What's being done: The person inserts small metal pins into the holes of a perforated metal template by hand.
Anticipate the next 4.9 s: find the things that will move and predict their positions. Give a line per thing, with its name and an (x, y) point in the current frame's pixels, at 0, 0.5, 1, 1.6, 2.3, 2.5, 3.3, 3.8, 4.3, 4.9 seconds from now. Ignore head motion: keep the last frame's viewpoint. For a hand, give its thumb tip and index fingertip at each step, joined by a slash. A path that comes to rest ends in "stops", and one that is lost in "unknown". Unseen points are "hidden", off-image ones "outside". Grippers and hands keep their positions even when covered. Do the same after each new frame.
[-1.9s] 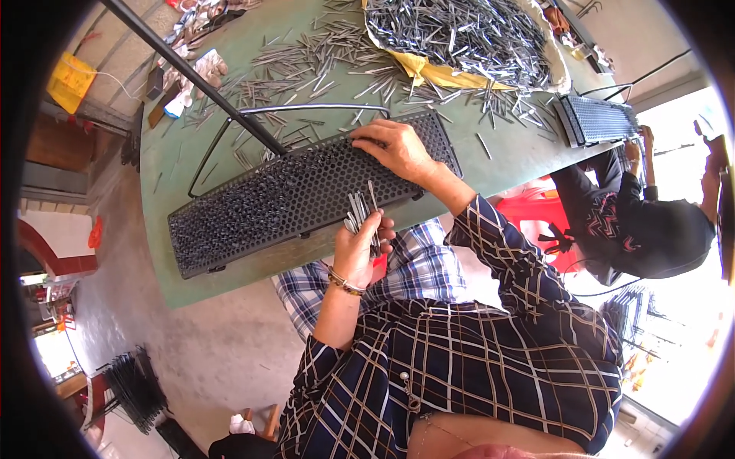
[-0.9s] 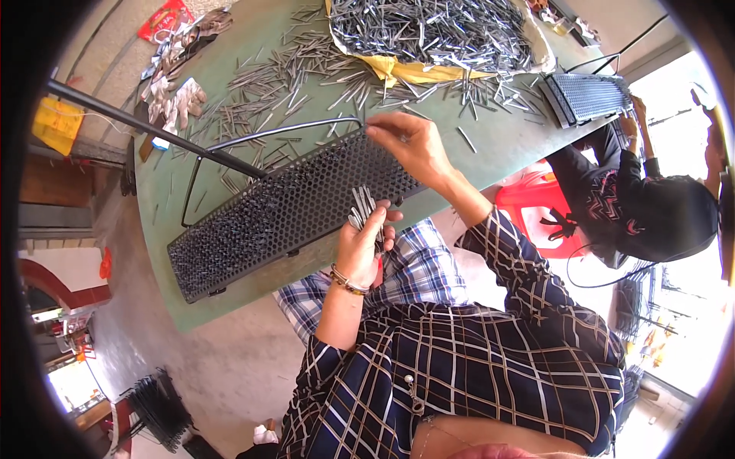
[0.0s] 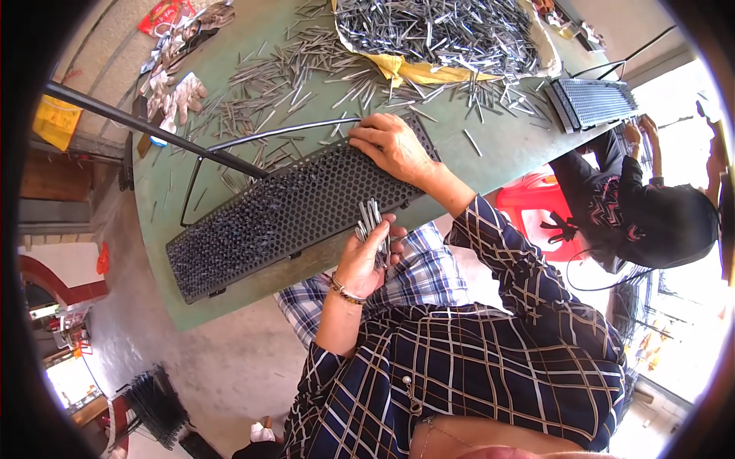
bundle of small metal pins: (373, 227) (389, 216) (411, 217) (362, 229) (362, 221) (368, 221) (370, 222) (372, 222) (378, 224) (385, 213)
left hand: (385, 223)/(394, 220) (401, 220)/(406, 213) (426, 224)/(428, 221) (371, 233)/(379, 239) (369, 220)/(381, 218) (376, 219)/(387, 218) (379, 220)/(390, 220) (381, 219)/(390, 219) (389, 223)/(395, 219) (400, 214)/(403, 206)
right hand: (361, 141)/(357, 131) (478, 149)/(465, 144) (422, 200)/(415, 200) (383, 211)/(383, 211) (394, 127)/(394, 123) (373, 120)/(374, 113) (369, 134)/(368, 128) (369, 138)/(368, 130) (369, 140)/(367, 130) (499, 99)/(499, 76)

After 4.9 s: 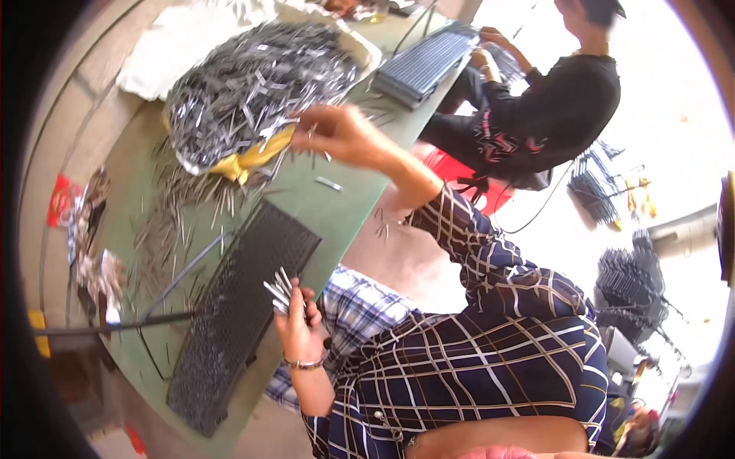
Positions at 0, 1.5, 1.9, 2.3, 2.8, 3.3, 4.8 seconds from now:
left hand: (295, 290)/(296, 280) (294, 290)/(302, 283) (298, 290)/(305, 283) (302, 289)/(308, 282) (281, 289)/(288, 277) stops
right hand: (297, 152)/(292, 129) (244, 226)/(244, 221) (250, 232)/(248, 225) (250, 232)/(245, 225) (263, 269)/(268, 266) (266, 277)/(270, 274) (238, 246)/(232, 243)

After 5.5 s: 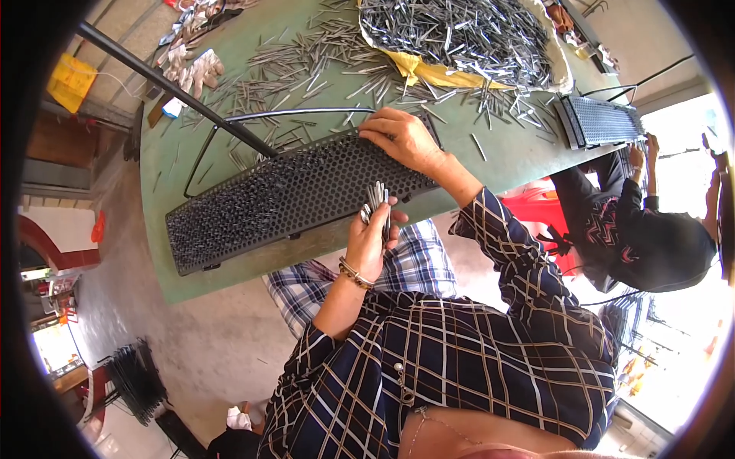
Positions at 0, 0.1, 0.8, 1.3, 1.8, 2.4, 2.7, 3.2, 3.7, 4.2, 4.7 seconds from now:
small metal pin: hidden hidden hidden hidden hidden (388, 202) (387, 195) (375, 115) hidden hidden hidden
right hand: (369, 136)/(366, 130) (370, 136)/(367, 130) (372, 130)/(369, 122) (373, 131)/(370, 120) (394, 166)/(385, 152) (391, 202)/(392, 197) (394, 184)/(392, 183) (382, 122)/(385, 111) (380, 127)/(382, 117) (381, 131)/(381, 122) (377, 132)/(375, 122)

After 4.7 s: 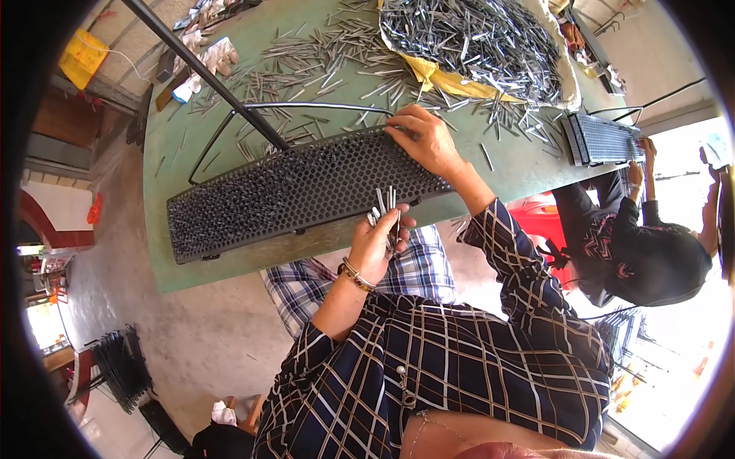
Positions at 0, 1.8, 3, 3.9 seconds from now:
bundle of small metal pins: (386, 211) (358, 216) (363, 211) (369, 210)
small metal pin: hidden (369, 192) (389, 178) hidden
left hand: (393, 210)/(405, 209) (364, 205)/(376, 204) (374, 208)/(386, 207) (377, 209)/(390, 207)
right hand: (393, 133)/(391, 123) (387, 204)/(383, 186) (392, 163)/(390, 160) (375, 184)/(375, 177)

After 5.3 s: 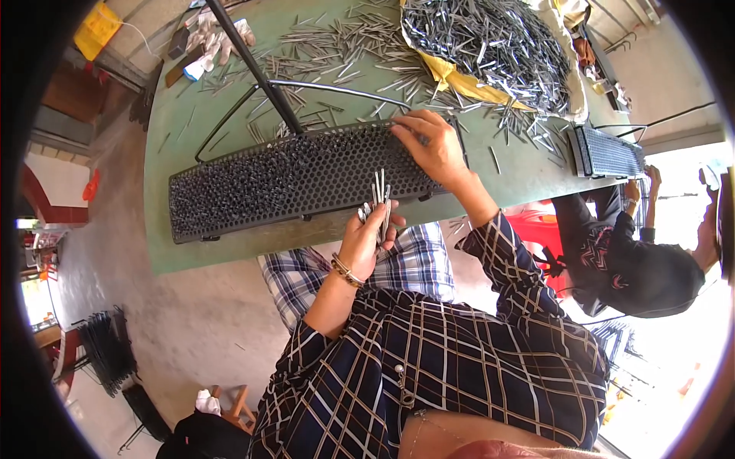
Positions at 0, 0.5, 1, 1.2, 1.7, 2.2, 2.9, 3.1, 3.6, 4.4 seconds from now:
bundle of small metal pins: (378, 200) (365, 212) (368, 216) (366, 216) (368, 216) (369, 216) (370, 215) (370, 215) (369, 215) (357, 211)
left hand: (382, 204)/(396, 207) (376, 205)/(389, 204) (376, 208)/(389, 209) (374, 208)/(388, 208) (375, 209)/(388, 208) (376, 211)/(388, 208) (379, 211)/(391, 206) (381, 212)/(391, 207) (380, 213)/(389, 206) (366, 207)/(377, 202)
right hand: (396, 137)/(398, 127) (375, 169)/(374, 165) (372, 131)/(373, 122) (374, 131)/(374, 123) (376, 133)/(375, 125) (371, 141)/(372, 134) (372, 143)/(364, 130) (369, 145)/(359, 133) (377, 142)/(363, 130) (357, 187)/(358, 190)

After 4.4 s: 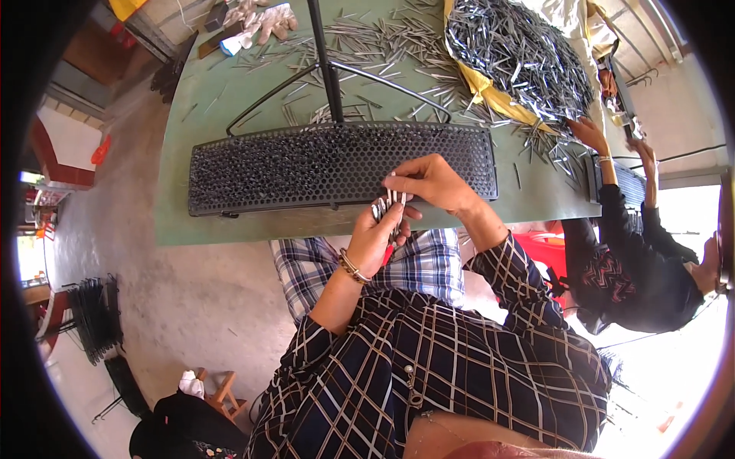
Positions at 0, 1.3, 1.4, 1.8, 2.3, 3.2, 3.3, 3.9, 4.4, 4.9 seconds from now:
bundle of small metal pins: (388, 207) (374, 211) (376, 212) (378, 223) (368, 212) (372, 218) (371, 216) (373, 214) (379, 223) (376, 221)
small metal pin: hidden (371, 158) (366, 141) hidden hidden hidden hidden hidden hidden hidden
left hand: (398, 204)/(408, 201) (382, 199)/(391, 198) (385, 204)/(393, 202) (388, 213)/(397, 207) (381, 202)/(391, 199) (383, 210)/(394, 206) (382, 208)/(393, 204) (386, 206)/(396, 201) (391, 214)/(402, 210) (386, 209)/(396, 205)
right hand: (392, 183)/(391, 186) (377, 145)/(378, 141) (376, 133)/(378, 127) (361, 147)/(357, 136) (377, 194)/(378, 190) (364, 145)/(363, 131) (364, 145)/(362, 132) (372, 178)/(373, 175) (384, 130)/(385, 123) (373, 146)/(372, 137)

